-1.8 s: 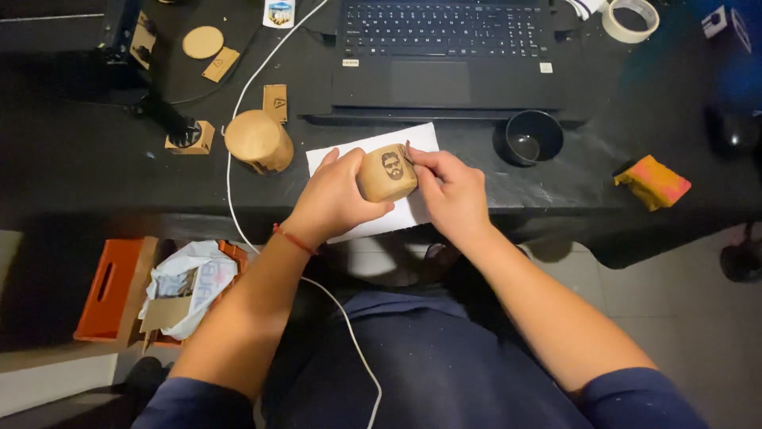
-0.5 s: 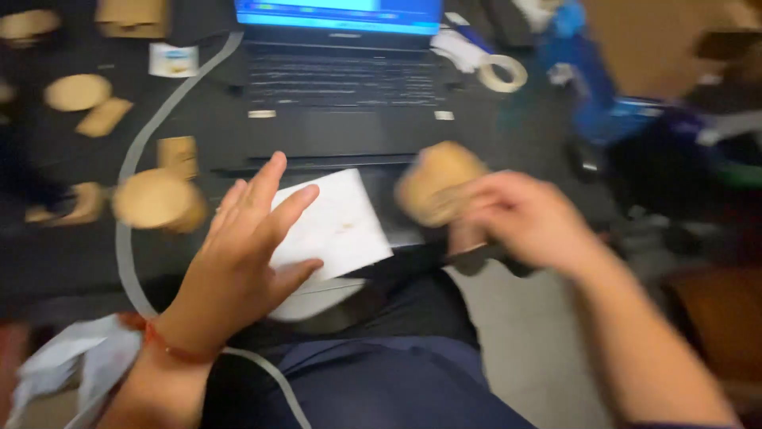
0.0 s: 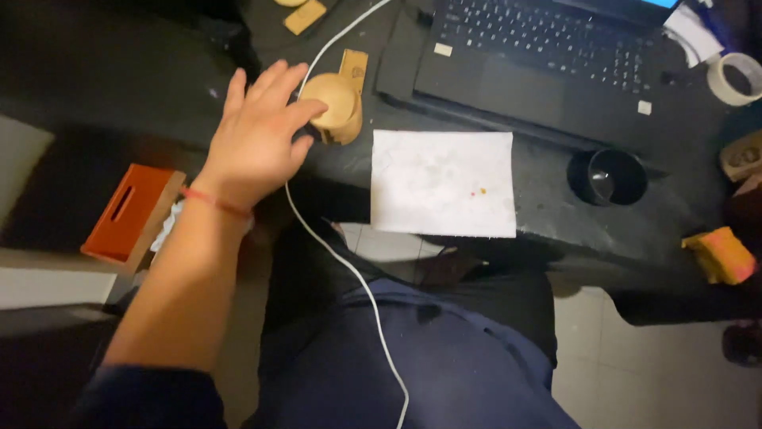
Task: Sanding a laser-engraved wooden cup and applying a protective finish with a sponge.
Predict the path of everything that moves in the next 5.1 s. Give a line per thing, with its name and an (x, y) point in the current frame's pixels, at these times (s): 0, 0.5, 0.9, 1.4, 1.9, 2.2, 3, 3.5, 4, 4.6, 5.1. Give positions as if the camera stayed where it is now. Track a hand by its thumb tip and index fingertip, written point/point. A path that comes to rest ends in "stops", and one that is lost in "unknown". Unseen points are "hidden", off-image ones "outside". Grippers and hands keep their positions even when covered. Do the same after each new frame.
wooden cup with engraved bearded face: (670, 172) (759, 162) stops
wooden cup with engraved face in sunglasses: (332, 108) (412, 156) (439, 172) (441, 173) (432, 173) stops
folded reddish-brown sandpaper: (573, 225) (521, 197) (482, 176) (479, 189) (468, 187) (466, 182) (473, 179) (462, 166) (456, 146) (442, 129) (448, 162)
left hand: (302, 141)/(318, 115) (399, 155)/(399, 152) (435, 153)/(444, 156) (419, 199)/(447, 149) (397, 194)/(428, 156) (400, 193)/(424, 154) (428, 209)/(441, 150) (426, 202)/(417, 158) (428, 203)/(420, 160) (420, 207)/(412, 165) (422, 205)/(418, 167)

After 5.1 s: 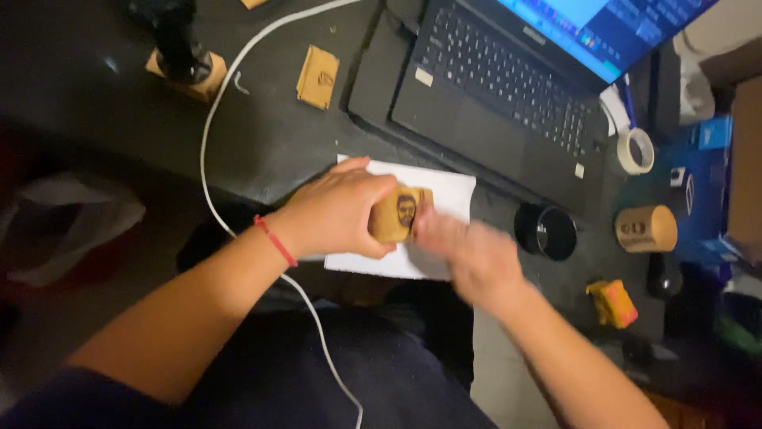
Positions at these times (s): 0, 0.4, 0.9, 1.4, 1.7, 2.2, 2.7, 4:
folded reddish-brown sandpaper: (423, 212) (418, 181) (428, 214) (433, 185) (430, 186) (426, 187) (421, 189) (440, 214)
right hand: (453, 241)/(422, 235) (445, 209)/(416, 202) (447, 246)/(416, 242) (451, 207)/(432, 200) (435, 221)/(425, 214) (450, 235)/(440, 226) (445, 209)/(412, 205) (447, 240)/(436, 228)

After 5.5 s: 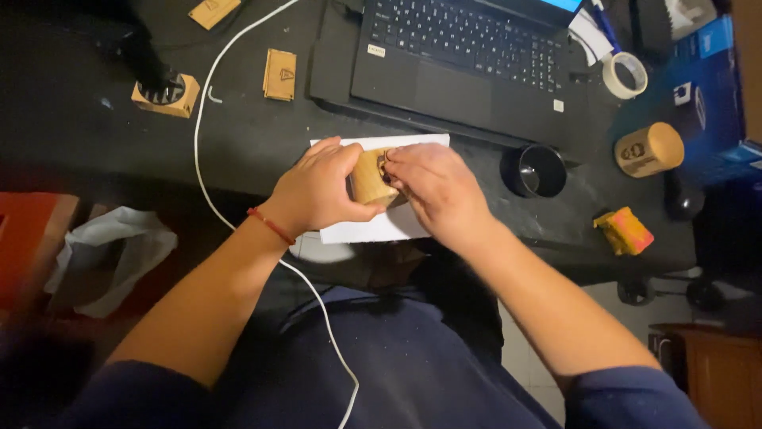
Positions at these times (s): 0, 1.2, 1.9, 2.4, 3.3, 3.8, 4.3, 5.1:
right hand: (391, 181)/(386, 167) (403, 200)/(384, 189) (409, 200)/(377, 177) (395, 206)/(363, 185) (404, 199)/(379, 181) (411, 176)/(399, 153) (398, 211)/(371, 196) (395, 178)/(364, 161)

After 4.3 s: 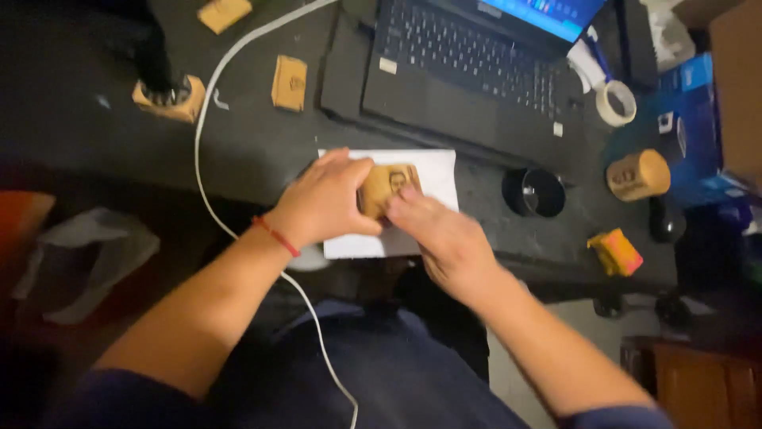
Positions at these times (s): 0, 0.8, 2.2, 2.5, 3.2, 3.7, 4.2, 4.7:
folded reddish-brown sandpaper: hidden hidden (422, 205) (416, 176) (416, 173) (417, 171) (417, 169) hidden
right hand: (413, 228)/(386, 211) (414, 195)/(384, 176) (438, 228)/(427, 207) (430, 200)/(420, 178) (428, 192)/(420, 171) (414, 230)/(403, 208) (398, 202)/(427, 159) (362, 221)/(378, 173)

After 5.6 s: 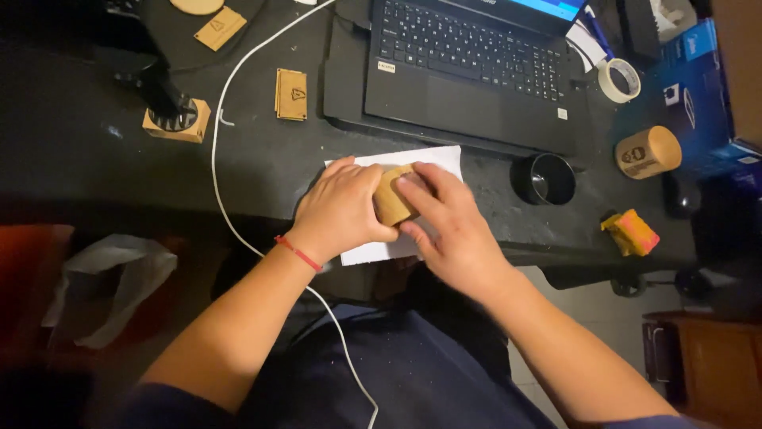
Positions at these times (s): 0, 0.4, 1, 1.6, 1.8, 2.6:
wooden cup with engraved face in sunglasses: (395, 197) (401, 196) (406, 197) (403, 196) (402, 195) (426, 214)
folded reddish-brown sandpaper: hidden hidden (414, 181) (432, 187) (449, 220) (472, 234)
left hand: (400, 235)/(378, 193) (401, 233)/(376, 197) (399, 235)/(375, 198) (399, 236)/(374, 197) (399, 232)/(374, 194) (418, 243)/(409, 213)
right hand: (403, 224)/(401, 182) (417, 177)/(401, 169) (426, 173)/(409, 171) (438, 200)/(429, 189) (440, 220)/(433, 200) (461, 244)/(470, 214)

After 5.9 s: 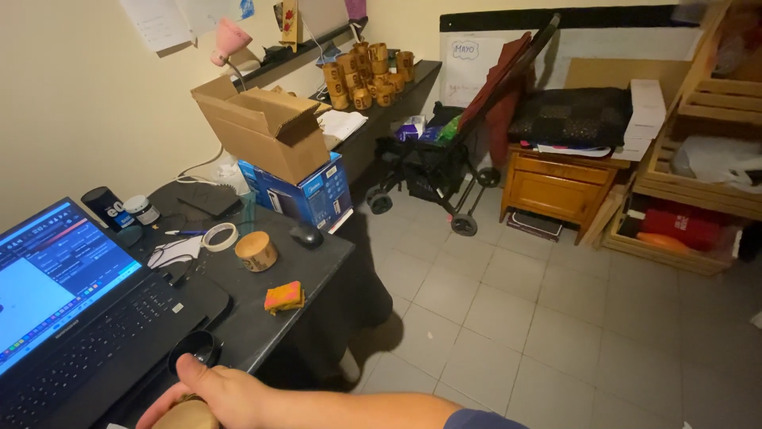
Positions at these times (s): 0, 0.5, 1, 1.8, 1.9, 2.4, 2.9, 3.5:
folded reddish-brown sandpaper: hidden hidden hidden (210, 393) (198, 417) outside outside outside
right hand: (178, 346)/(149, 419) (191, 425)/(170, 376) (182, 365)/(153, 425) (205, 373)/(165, 373) (188, 393)/(152, 399) outside (123, 402)/(130, 394) outside/(100, 417)

